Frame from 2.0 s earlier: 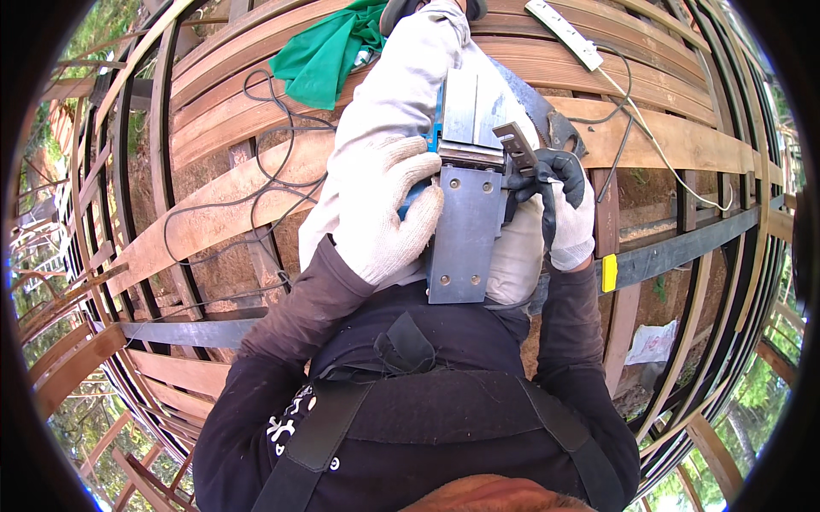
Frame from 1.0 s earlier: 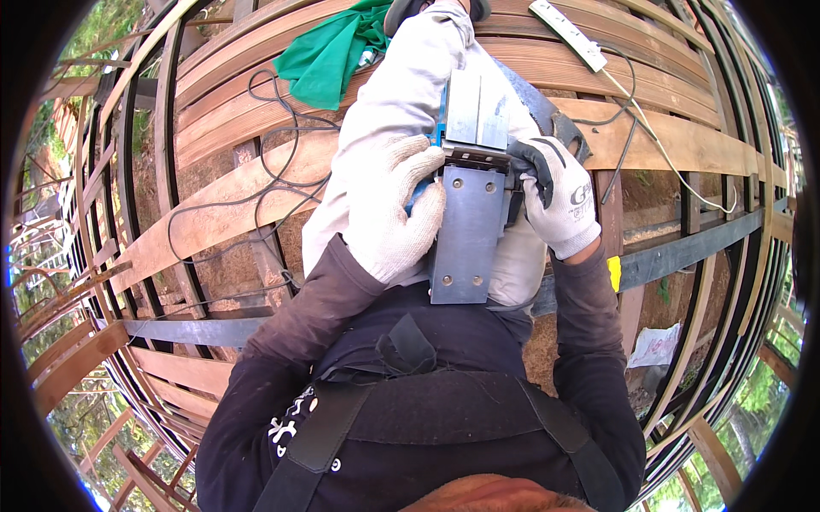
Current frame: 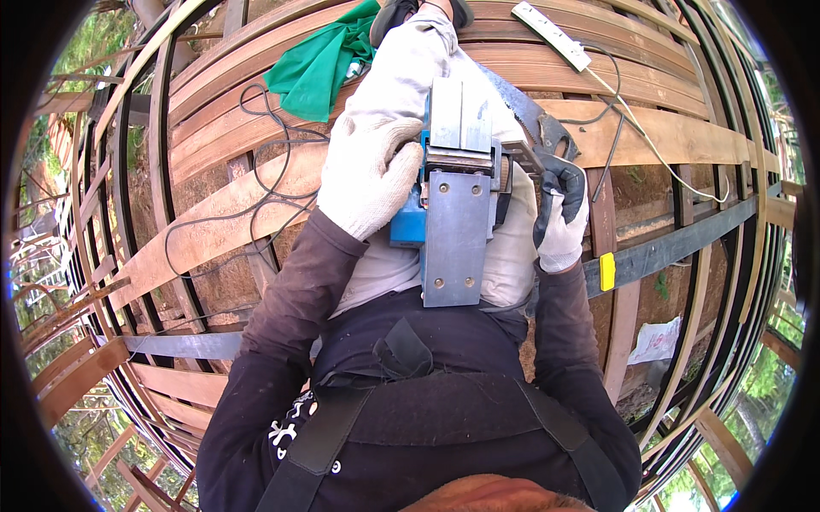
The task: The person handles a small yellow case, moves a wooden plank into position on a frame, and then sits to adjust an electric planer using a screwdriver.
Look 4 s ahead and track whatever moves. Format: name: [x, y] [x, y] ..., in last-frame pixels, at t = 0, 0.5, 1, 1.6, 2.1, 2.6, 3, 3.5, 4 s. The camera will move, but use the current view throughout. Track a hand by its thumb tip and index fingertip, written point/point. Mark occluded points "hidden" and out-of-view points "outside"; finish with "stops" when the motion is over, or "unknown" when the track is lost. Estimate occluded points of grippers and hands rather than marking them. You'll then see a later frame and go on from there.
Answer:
blue electric planer with metal sole: [456, 195] [465, 210] [449, 316] [292, 393] [266, 254] [286, 236] [293, 229] [297, 224] [302, 221]
slotted metal planer blade: [523, 157] hidden hidden hidden [318, 144] [321, 191] hidden hidden hidden
left hand: [417, 152]/[418, 130] [454, 96]/[417, 60] [468, 345]/[440, 286] [328, 404]/[266, 382] [185, 152]/[201, 116] [199, 129]/[216, 103] [215, 117]/[227, 92] [226, 110]/[234, 88] [233, 103]/[247, 80]
right hand: [555, 174]/[542, 159] [556, 157]/[549, 139] [511, 152]/[505, 126] [417, 183]/[395, 158] [382, 142]/[364, 76] [396, 192]/[335, 177] [395, 188]/[340, 178] [388, 190]/[333, 179] [378, 202]/[319, 195]

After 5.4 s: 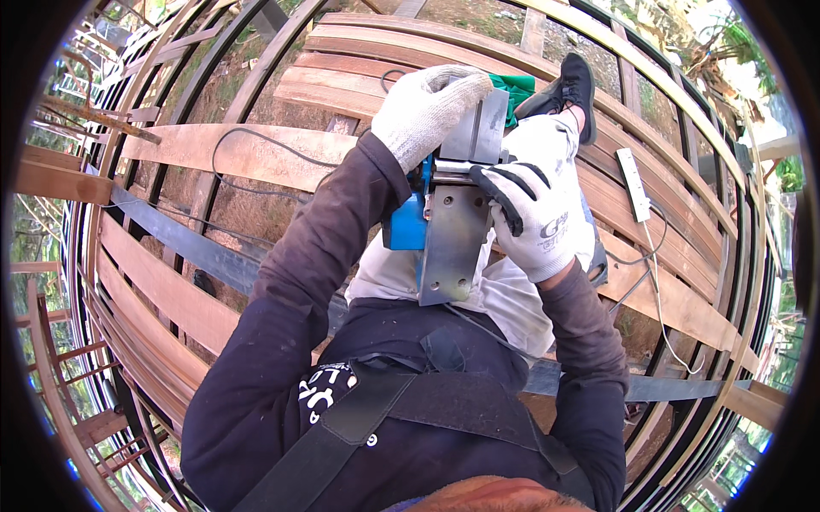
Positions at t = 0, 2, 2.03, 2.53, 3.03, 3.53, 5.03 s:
blue electric planer with metal sole: [456, 198] [442, 183] [443, 182] [445, 201] [440, 194] [437, 192] [428, 199]
slotted metal planer blade: hidden [450, 143] [451, 142] [455, 166] [456, 157] [453, 157] [431, 166]
left hand: [485, 88]/[485, 83] [453, 77]/[463, 82] [451, 77]/[464, 82] [459, 86]/[471, 91] [474, 106]/[481, 108] [472, 110]/[479, 113] [437, 95]/[457, 91]
right hand: [500, 205]/[483, 174] [483, 143]/[472, 126] [481, 144]/[471, 127] [492, 171]/[477, 150] [483, 166]/[473, 150] [489, 165]/[475, 149] [467, 184]/[457, 149]

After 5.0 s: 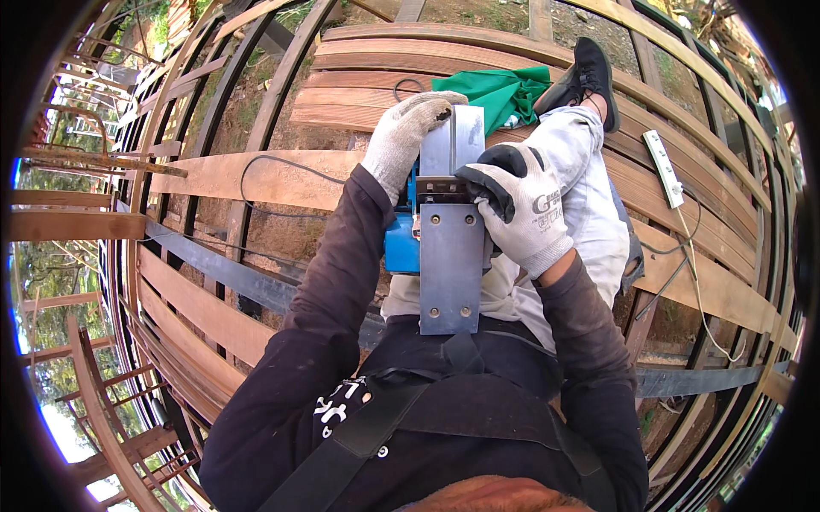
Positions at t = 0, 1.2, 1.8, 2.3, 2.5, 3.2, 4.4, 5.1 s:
blue electric planer with metal sole: [446, 221] [549, 287] [556, 283] [559, 278] [555, 279] [553, 281] [565, 271] [565, 277]
slotted metal planer blade: [445, 188] [562, 247] [581, 243] [574, 239] [570, 238] [568, 241] [575, 229] [579, 231]
black T-handle socket wrench: [664, 287] [664, 287] [664, 287] [664, 287] [664, 287] [664, 287] [669, 281] [716, 284]
left hand: [439, 113]/[460, 105] [558, 183]/[570, 181] [556, 235]/[563, 216] [558, 237]/[559, 221] [554, 236]/[547, 226] [554, 238]/[545, 229] [563, 227]/[550, 206] [568, 236]/[563, 216]
right hand: [483, 203]/[467, 169] [581, 292]/[588, 264] [589, 288]/[590, 272] [605, 257]/[607, 228] [592, 248]/[593, 227] [590, 254]/[590, 233] [653, 291]/[652, 294] [678, 304]/[672, 285]

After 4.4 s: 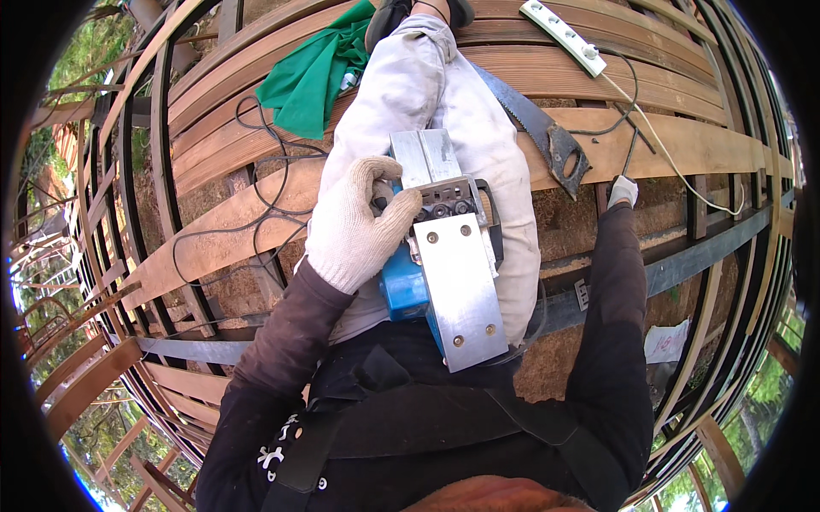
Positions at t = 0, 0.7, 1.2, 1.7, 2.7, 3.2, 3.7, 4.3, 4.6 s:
slotted metal planer blade: [436, 189] [440, 191] [442, 185] [413, 175] hidden hidden hidden hidden hidden
black T-handle socket wrench: [629, 154] [688, 182] [642, 244] [613, 248] [596, 237] [594, 229] [590, 251] [555, 252] [580, 259]
left hand: [415, 197]/[391, 177] [424, 207]/[412, 181] [422, 195]/[415, 186] [403, 190]/[421, 162] [373, 225]/[415, 199] [373, 226]/[419, 196] [360, 234]/[397, 198] stops
right hand: [614, 173]/[615, 175] [633, 225]/[619, 196] [616, 217]/[599, 185] [584, 217]/[574, 183] [564, 207]/[552, 172] [555, 205]/[543, 167] [588, 226]/[570, 187] [526, 217]/[509, 177] [560, 222]/[547, 177]

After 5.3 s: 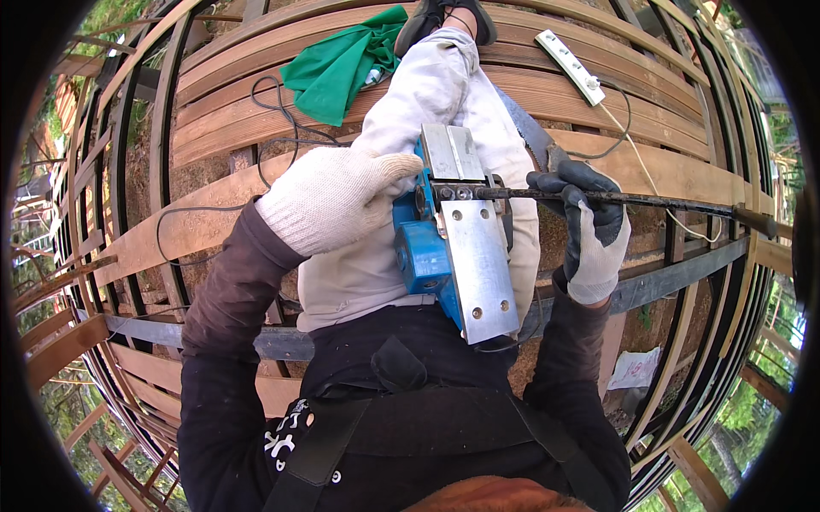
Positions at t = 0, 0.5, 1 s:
slotted metal planer blade: hidden [395, 138] [425, 154]
black T-handle socket wrench: [615, 198] [660, 159] [579, 138]
left hand: [381, 199]/[415, 162] [375, 149]/[381, 116] [400, 157]/[407, 134]
right hand: [579, 191]/[569, 167] [631, 164]/[631, 148] [566, 156]/[560, 154]

